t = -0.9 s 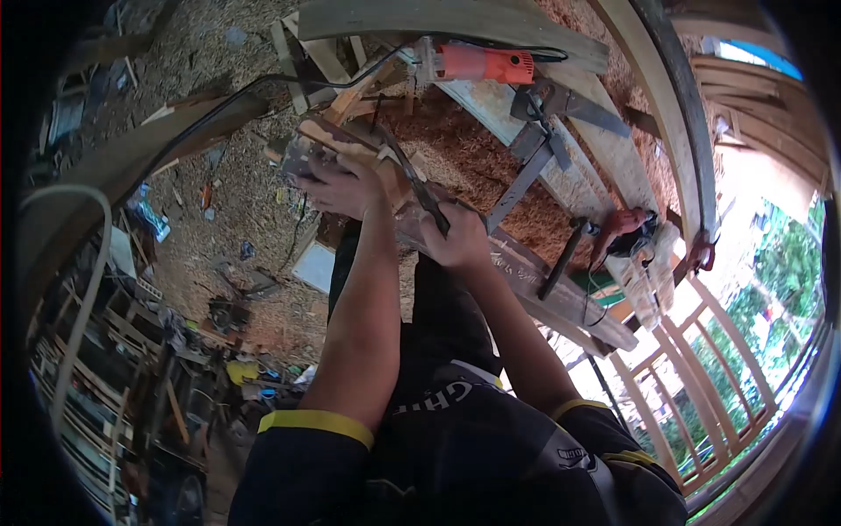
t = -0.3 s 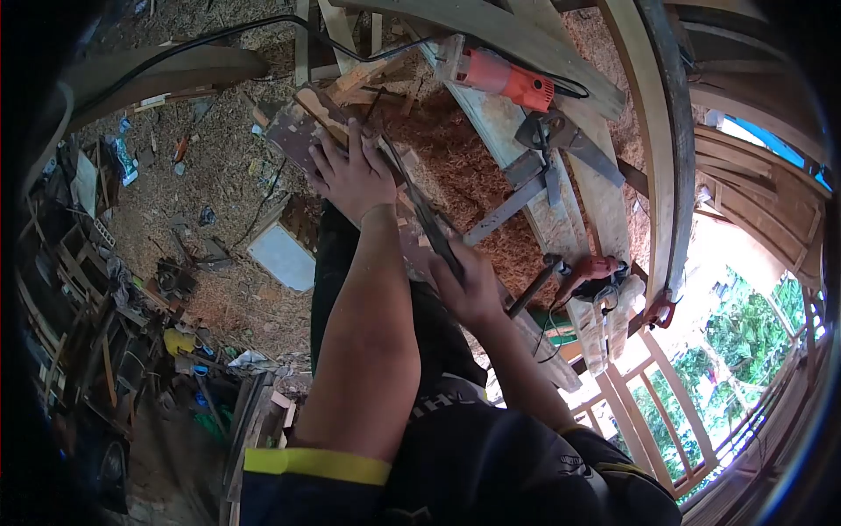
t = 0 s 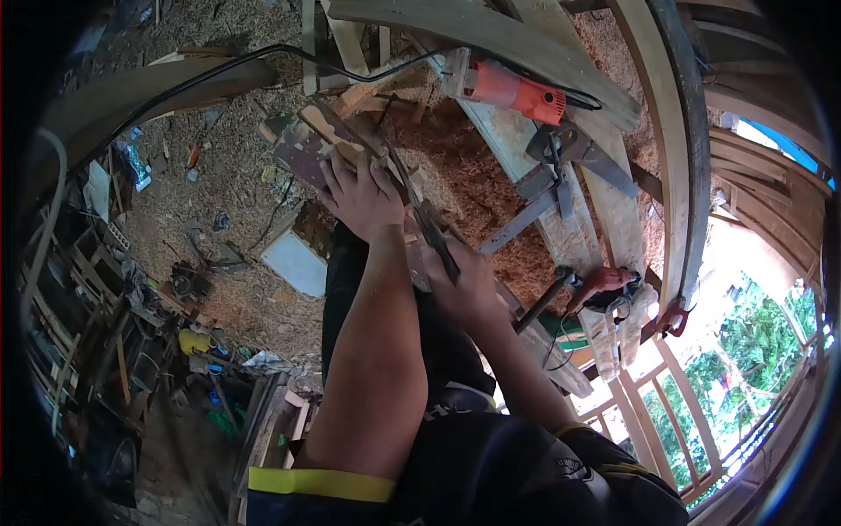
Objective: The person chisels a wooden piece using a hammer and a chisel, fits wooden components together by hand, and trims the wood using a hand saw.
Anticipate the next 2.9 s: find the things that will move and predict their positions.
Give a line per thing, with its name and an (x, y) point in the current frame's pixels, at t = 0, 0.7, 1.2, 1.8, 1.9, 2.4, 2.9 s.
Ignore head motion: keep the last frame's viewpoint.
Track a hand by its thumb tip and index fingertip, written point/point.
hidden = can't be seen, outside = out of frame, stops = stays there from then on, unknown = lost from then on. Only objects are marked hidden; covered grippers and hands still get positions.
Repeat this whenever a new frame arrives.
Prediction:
right hand: (429, 251)/(441, 264) (438, 275)/(453, 285) (429, 251)/(437, 259) (442, 256)/(449, 266) (429, 235)/(436, 243) (442, 269)/(448, 278) (443, 273)/(445, 273)

